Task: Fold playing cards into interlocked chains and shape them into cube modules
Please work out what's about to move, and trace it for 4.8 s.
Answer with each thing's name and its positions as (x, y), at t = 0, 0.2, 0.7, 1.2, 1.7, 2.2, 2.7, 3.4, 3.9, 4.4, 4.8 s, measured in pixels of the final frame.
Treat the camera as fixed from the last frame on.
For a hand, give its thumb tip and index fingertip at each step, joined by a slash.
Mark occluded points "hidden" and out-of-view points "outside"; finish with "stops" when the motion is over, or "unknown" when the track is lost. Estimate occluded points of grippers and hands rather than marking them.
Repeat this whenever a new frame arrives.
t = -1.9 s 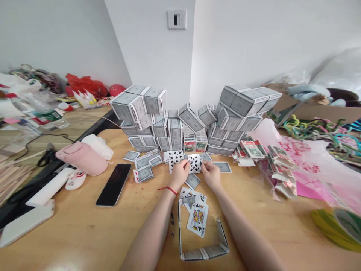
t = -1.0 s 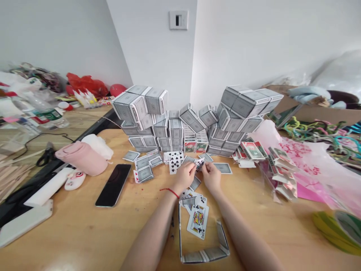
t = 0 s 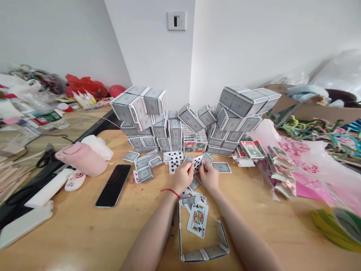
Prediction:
black-suit playing cards, folded together: (197, 163) (198, 162) (198, 162) (196, 161) (194, 161) (193, 164) (192, 168) (194, 164) (194, 167) stops
left hand: (193, 166)/(192, 173) (194, 167)/(192, 175) (194, 167)/(191, 175) (193, 166)/(191, 174) (191, 165)/(189, 172) (189, 164)/(185, 171) (196, 167)/(196, 165) (189, 163)/(192, 160) (188, 164)/(190, 159) (188, 165)/(190, 162) (188, 165)/(191, 163)

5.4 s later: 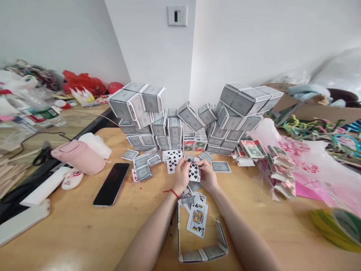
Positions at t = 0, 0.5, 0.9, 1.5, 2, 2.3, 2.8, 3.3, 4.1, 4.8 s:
black-suit playing cards, folded together: (194, 170) (192, 170) (190, 166) (189, 166) (190, 166) (192, 167) (189, 169) (191, 166) (195, 165) (194, 163)
right hand: (199, 167)/(199, 166) (198, 164)/(199, 168) (197, 166)/(197, 168) (195, 167)/(196, 170) (196, 167)/(195, 167) (196, 166)/(195, 167) (193, 170)/(190, 167) (197, 165)/(196, 165) (204, 167)/(199, 166) (201, 164)/(201, 159)

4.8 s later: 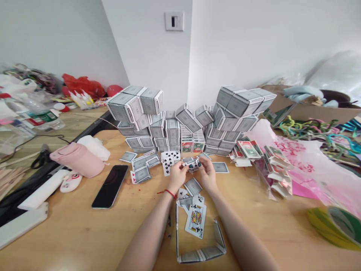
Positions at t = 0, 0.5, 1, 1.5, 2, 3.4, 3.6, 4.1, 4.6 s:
black-suit playing cards, folded together: (192, 164) (188, 168) (192, 168) (193, 168) (192, 172) (190, 170) (189, 170) (193, 170) (189, 171)
right hand: (199, 165)/(199, 161) (193, 169)/(194, 169) (195, 166)/(194, 165) (196, 167)/(196, 166) (194, 169)/(194, 168) (193, 169)/(195, 170) (192, 169)/(193, 171) (193, 168)/(194, 171) (192, 172)/(192, 170)

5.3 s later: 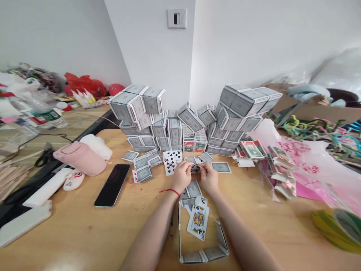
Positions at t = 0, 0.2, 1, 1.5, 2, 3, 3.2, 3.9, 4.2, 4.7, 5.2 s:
black-suit playing cards, folded together: (195, 169) (195, 169) (194, 164) (195, 168) (196, 167) (194, 162) (195, 160) (198, 164) stops
left hand: (190, 167)/(195, 167) (190, 167)/(194, 168) (189, 167)/(192, 156) (189, 165)/(194, 160) (189, 166)/(193, 161) (182, 162)/(183, 155) (182, 161)/(182, 155) (197, 174)/(195, 174) (193, 174)/(194, 176) stops
right hand: (201, 168)/(197, 168) (201, 167)/(198, 168) (199, 168)/(197, 162) (200, 165)/(195, 163) (198, 166)/(195, 165) (205, 162)/(202, 160) (207, 161)/(203, 160) (204, 163)/(204, 165) (199, 166)/(201, 167) (196, 167)/(200, 166) (197, 168)/(196, 163)

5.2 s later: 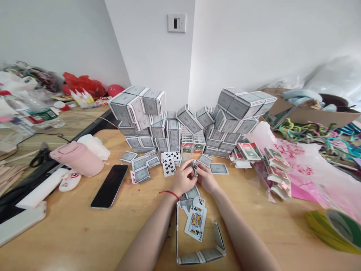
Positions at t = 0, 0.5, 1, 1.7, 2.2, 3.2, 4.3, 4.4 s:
left hand: (192, 176)/(193, 179) (194, 175)/(194, 179) (191, 167)/(191, 170) (192, 171)/(192, 163) (197, 176)/(195, 161) (189, 171)/(193, 158) (186, 171)/(190, 158) (186, 171)/(190, 158)
right hand: (196, 169)/(195, 164) (196, 168)/(196, 162) (197, 169)/(203, 159) (197, 168)/(201, 158) (199, 169)/(200, 156) (198, 168)/(195, 164) (194, 171)/(192, 163) (193, 171)/(192, 163)

